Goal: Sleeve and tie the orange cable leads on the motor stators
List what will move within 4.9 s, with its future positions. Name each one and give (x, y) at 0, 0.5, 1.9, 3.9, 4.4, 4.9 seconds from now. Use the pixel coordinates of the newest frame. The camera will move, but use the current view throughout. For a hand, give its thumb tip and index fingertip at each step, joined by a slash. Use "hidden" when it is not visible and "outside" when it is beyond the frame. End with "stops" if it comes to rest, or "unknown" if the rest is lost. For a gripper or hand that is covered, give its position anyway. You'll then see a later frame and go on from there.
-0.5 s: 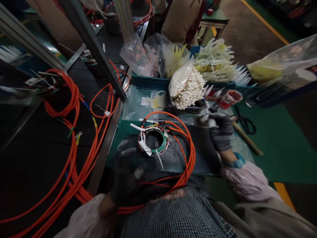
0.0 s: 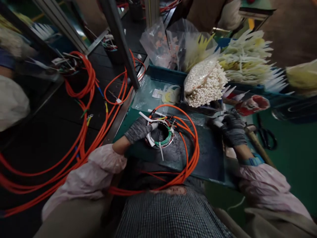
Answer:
motor stator with orange cable leads: (160, 134) (163, 139) (172, 150) (166, 145) (172, 147) (167, 152)
left hand: (155, 120)/(155, 122) (157, 130)/(158, 128) (171, 147)/(173, 135) (171, 152)/(176, 139) (167, 151)/(175, 139) (172, 160)/(170, 142)

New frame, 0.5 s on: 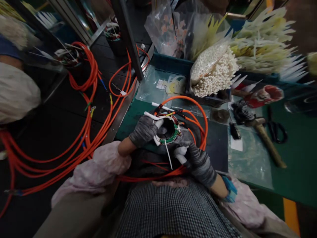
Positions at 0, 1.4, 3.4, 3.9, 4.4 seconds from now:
motor stator with orange cable leads: (166, 130) (176, 139) (170, 135) (175, 136) (170, 141)
left hand: (160, 120)/(161, 119) (175, 135)/(177, 124) (174, 141)/(180, 128) (171, 140)/(179, 128) (175, 149)/(173, 131)
right hand: (178, 153)/(177, 145) (190, 153)/(187, 146) (231, 109)/(237, 100) (186, 146)/(184, 147) (180, 155)/(176, 157)

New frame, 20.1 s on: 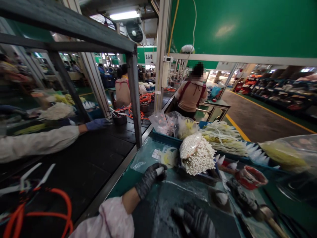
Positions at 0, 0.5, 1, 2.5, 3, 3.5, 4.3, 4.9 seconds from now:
left hand: (166, 168)/(166, 170) (166, 168)/(165, 168) (159, 159)/(160, 161) unknown
right hand: (188, 221)/(173, 206) (189, 216)/(178, 207) (191, 213)/(183, 206) (198, 218)/(191, 208) (206, 236)/(195, 220) unknown

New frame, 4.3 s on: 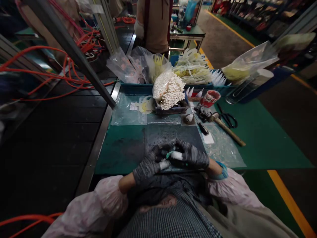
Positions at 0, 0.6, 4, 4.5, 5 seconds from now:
short orange sleeve piece: (148, 169) (142, 173) hidden hidden (215, 125)
left hand: (172, 161)/(171, 147) (163, 153)/(160, 156) unknown
right hand: (170, 155)/(167, 148) (168, 162)/(163, 159) unknown

